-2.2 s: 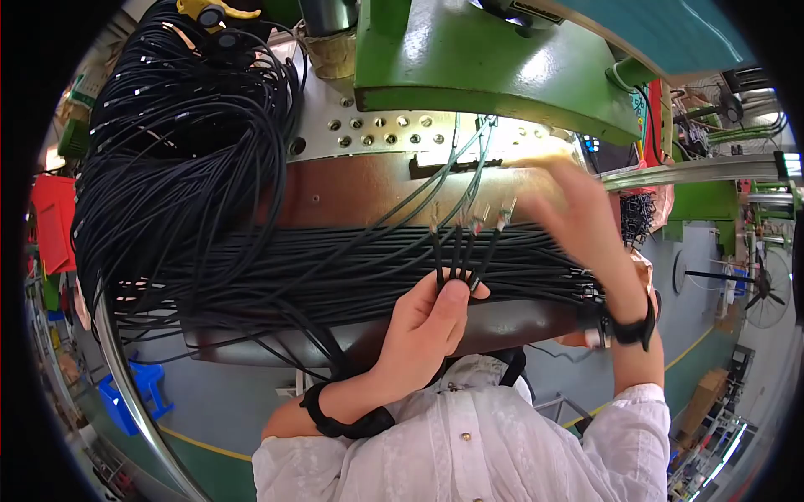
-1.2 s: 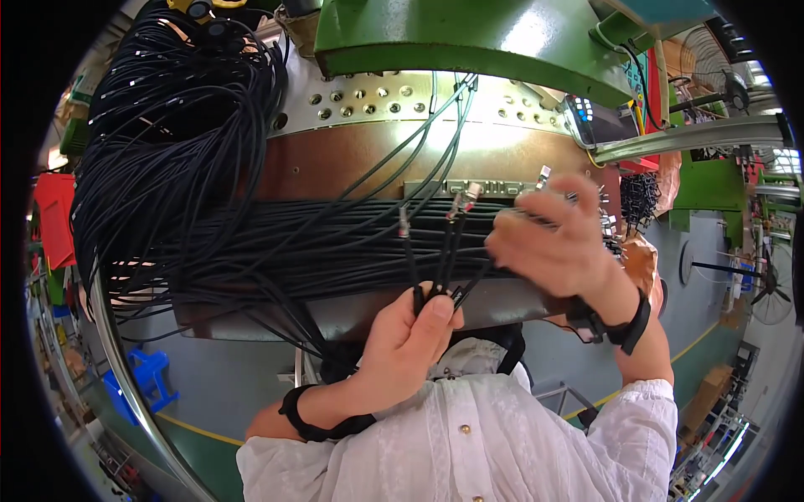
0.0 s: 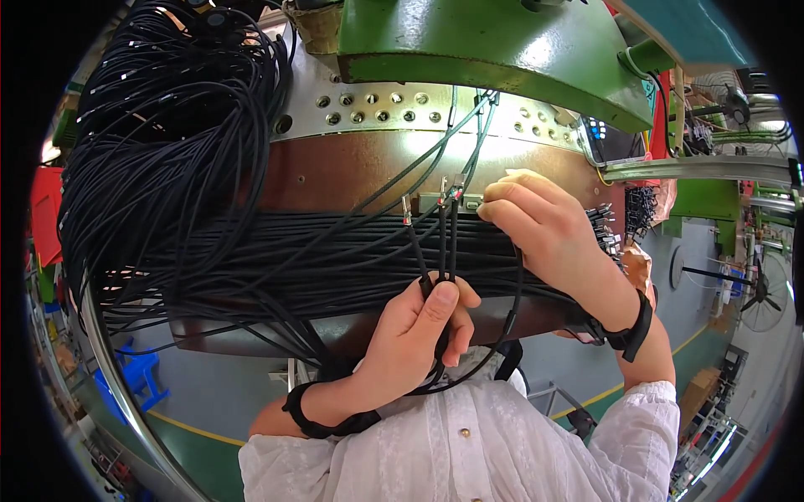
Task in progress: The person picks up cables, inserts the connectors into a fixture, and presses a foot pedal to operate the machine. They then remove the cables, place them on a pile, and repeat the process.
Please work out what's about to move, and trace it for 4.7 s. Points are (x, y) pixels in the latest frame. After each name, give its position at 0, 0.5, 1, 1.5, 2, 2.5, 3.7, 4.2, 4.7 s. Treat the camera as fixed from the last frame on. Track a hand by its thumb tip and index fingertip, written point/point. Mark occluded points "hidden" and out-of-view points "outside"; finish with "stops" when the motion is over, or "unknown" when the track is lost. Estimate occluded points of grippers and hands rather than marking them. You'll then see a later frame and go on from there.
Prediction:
metal fixture bar: hidden hidden hidden hidden hidden hidden (487, 61) (436, 123) (479, 129)
bunch of four black cables: (446, 157) (446, 157) (446, 157) (446, 157) (446, 157) (446, 157) (437, 178) (93, 190) hidden
bunch of four black cables: (445, 266) (454, 267) (472, 264) (515, 275) (520, 256) (532, 262) (516, 281) (516, 281) (503, 283)
black plastic sprue: hidden hidden hidden hidden hidden hidden (495, 85) (449, 140) (480, 138)
left hand: (446, 279)/(470, 303) (459, 277)/(484, 305) (470, 272)/(491, 315) (526, 312)/(528, 353) (529, 281)/(519, 315) (540, 325)/(506, 325) (462, 137)/(473, 180) unknown
right hand: (504, 230)/(492, 214) (500, 215)/(490, 198) (511, 214)/(514, 203) (533, 213)/(532, 202) (531, 213)/(533, 203) (550, 216)/(551, 209) (499, 65)/(493, 69) (503, 162)/(496, 162) (501, 205)/(497, 178)

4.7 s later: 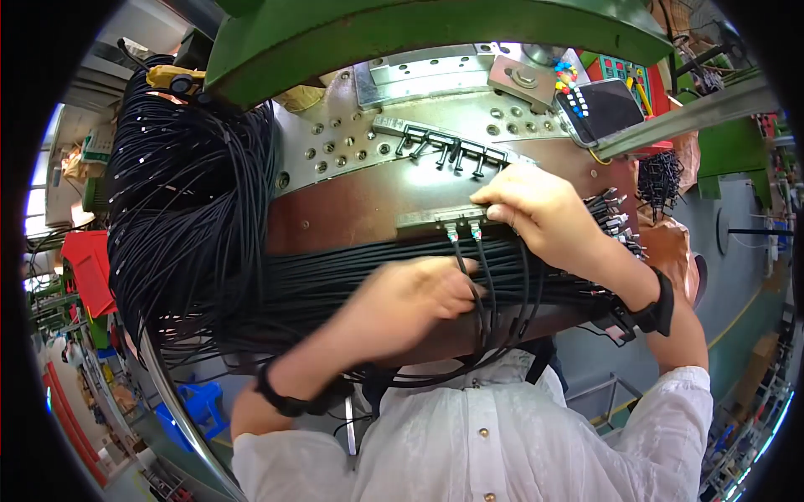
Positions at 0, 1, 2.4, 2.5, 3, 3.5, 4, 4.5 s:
bunch of four black cables: (492, 289) (441, 138) (429, 185) stops
bunch of four black cables: hidden hidden hidden hidden hidden hidden (511, 244) (571, 263)
black plastic sprue: (452, 151) (452, 151) (452, 151) (452, 151) (443, 138) (688, 193) hidden hidden
left hand: (459, 261)/(477, 277) (425, 75)/(424, 56) (375, 330)/(369, 316) (374, 326)/(364, 313) (544, 316)/(540, 250) (323, 248)/(317, 224) (497, 265)/(474, 257) (575, 289)/(575, 297)
right hand: (490, 211)/(480, 185) (470, 72)/(461, 45) (584, 288)/(587, 274) (584, 288)/(588, 273) (480, 161)/(467, 125) (676, 199)/(696, 171) (671, 281)/(668, 267) (581, 243)/(550, 226)

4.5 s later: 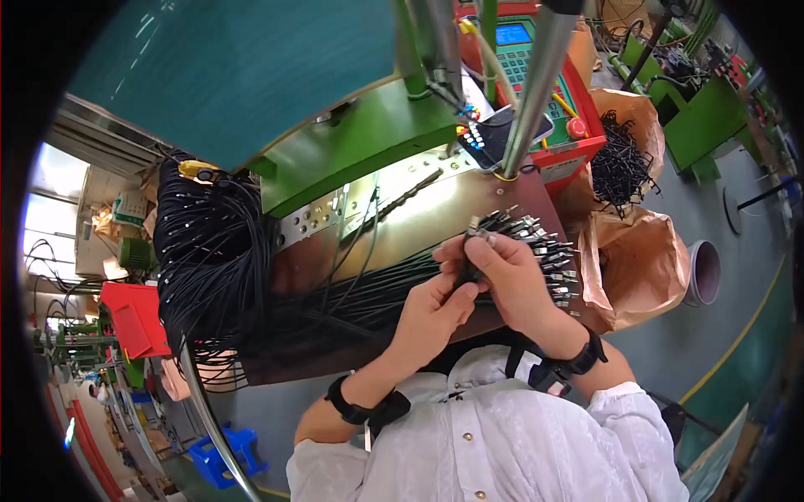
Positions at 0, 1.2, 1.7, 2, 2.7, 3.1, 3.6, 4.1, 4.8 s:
bunch of four black cables: (467, 266) (375, 291) (403, 290) (393, 283) (401, 286) (420, 292) (428, 286) (422, 270) (433, 291)
left hand: (473, 286)/(483, 294) (358, 289)/(380, 291) (387, 294)/(413, 301) (361, 281)/(386, 283) (389, 288)/(405, 309) (395, 300)/(416, 334) (434, 303)/(439, 341) (430, 284)/(426, 301) (324, 155)/(344, 159)
right hand: (468, 248)/(447, 242) (410, 256)/(400, 247) (414, 250)/(403, 246) (427, 249)/(418, 244) (430, 254)/(415, 255) (442, 243)/(442, 235) (439, 244)/(425, 231) (452, 252)/(432, 239) (443, 212)/(438, 205)

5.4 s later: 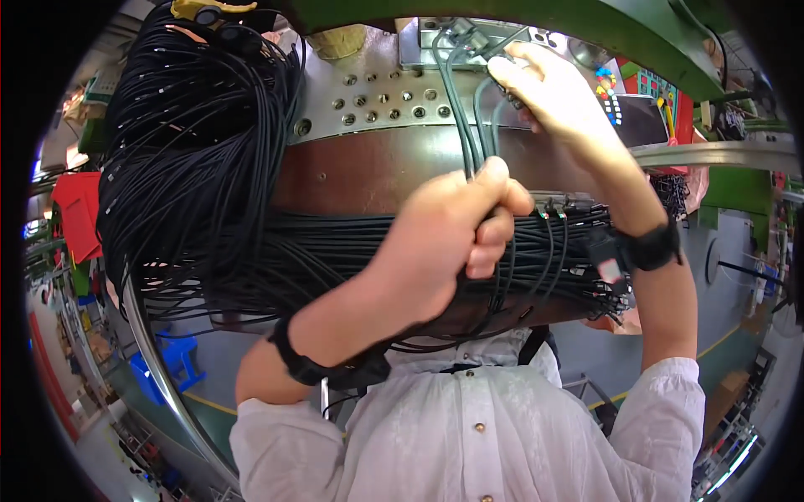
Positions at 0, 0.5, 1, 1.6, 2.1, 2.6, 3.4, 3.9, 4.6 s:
metal fixture bar: (490, 50) (502, 108) (515, 100) (515, 100) (515, 100) (515, 100) (515, 100) (515, 100) (504, 127)
bunch of four black cables: (480, 163) (165, 132) hidden hidden hidden hidden hidden hidden hidden
bunch of four black cables: (528, 270) (528, 270) (490, 131) (490, 126) (487, 118) (480, 145) stops
black plastic sprue: (496, 69) (514, 124) (530, 153) (530, 153) (530, 153) (530, 153) (530, 153) (596, 198) hidden
left hand: (492, 174)/(504, 218) (103, 97)/(122, 109) (501, 73)/(525, 113) (472, 30)/(457, 38) (455, 47)/(458, 14) (364, 330)/(359, 309) (394, 357)/(397, 330) (433, 256)/(416, 181) (394, 259)/(384, 247)
right hand: (503, 67)/(508, 70) (552, 145)/(545, 119) (533, 40)/(528, 53) (529, 59)/(544, 63) (550, 47)/(548, 57) (577, 316)/(587, 297) (622, 296)/(625, 282) (633, 208)/(630, 187) (535, 140)/(533, 119)

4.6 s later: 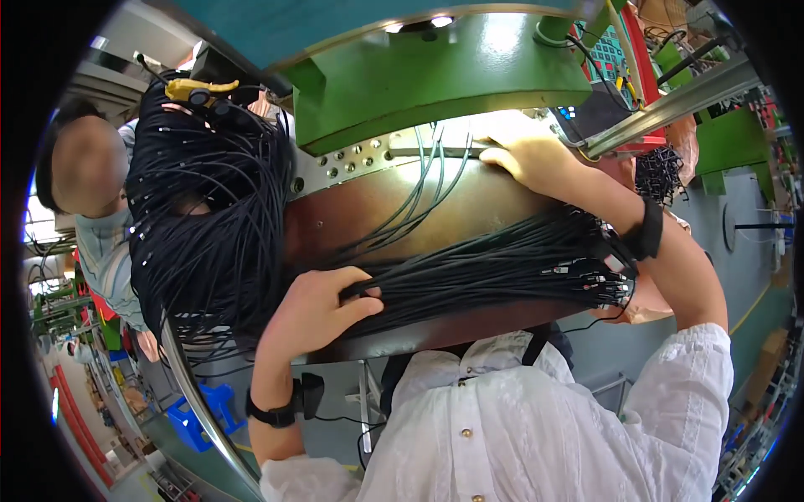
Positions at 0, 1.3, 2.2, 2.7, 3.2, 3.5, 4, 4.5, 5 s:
metal fixture bar: (455, 152) (455, 175) (474, 215) (457, 224) stops
bunch of four black cables: hidden (428, 271) (380, 282) (384, 290) (385, 289) (383, 316) (400, 289) (418, 277) (412, 281)
left hand: (375, 293)/(367, 284) (468, 286)/(483, 278) (440, 274)/(469, 284) (422, 291)/(452, 291) (429, 286)/(459, 291) (445, 290)/(475, 305) (432, 292)/(467, 312) (441, 291)/(475, 313) (440, 288)/(477, 312)
right hand: (487, 155)/(483, 135) (477, 215)/(440, 217) (491, 213)/(481, 189) (456, 229)/(456, 221) (454, 228)/(451, 224) (480, 226)/(469, 222) (477, 221)/(477, 212) (470, 227)/(470, 217) (477, 228)/(474, 220)

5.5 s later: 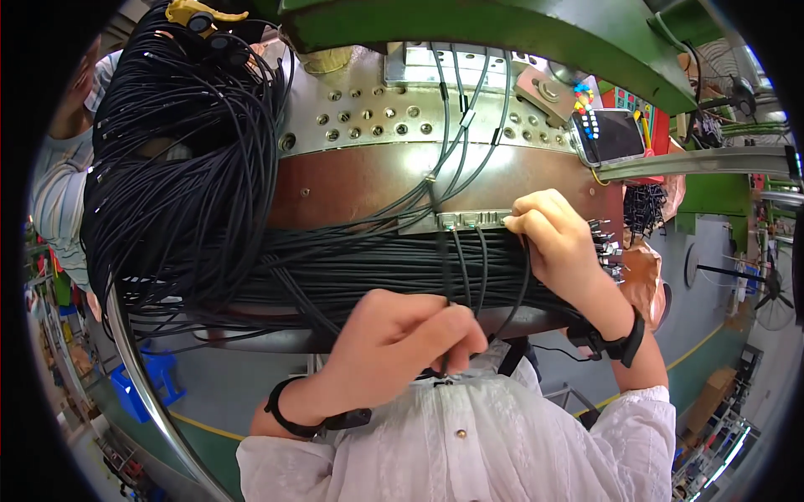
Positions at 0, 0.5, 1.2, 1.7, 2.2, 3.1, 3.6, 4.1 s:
metal fixture bar: hidden hidden hidden hidden hidden (476, 96) (486, 127) (486, 127)
bunch of four black cables: (475, 282) (491, 268) (494, 268) (544, 257) (507, 270) (512, 273) (479, 287) (443, 143)
black plastic sprue: hidden hidden hidden hidden hidden (489, 107) (490, 137) (490, 137)
left hand: (458, 308)/(473, 337) (494, 305)/(495, 340) (499, 302)/(498, 337) (537, 295)/(528, 316) (409, 85)/(414, 88) (303, 237)/(306, 295) (391, 239)/(405, 261) (462, 40)/(482, 60)
right hand: (521, 229)/(518, 225) (521, 233)/(515, 229) (523, 233)/(515, 227) (565, 218)/(556, 210) (537, 223)/(536, 215) (511, 117)/(507, 100) (500, 227)/(489, 207) (515, 77)/(521, 78)

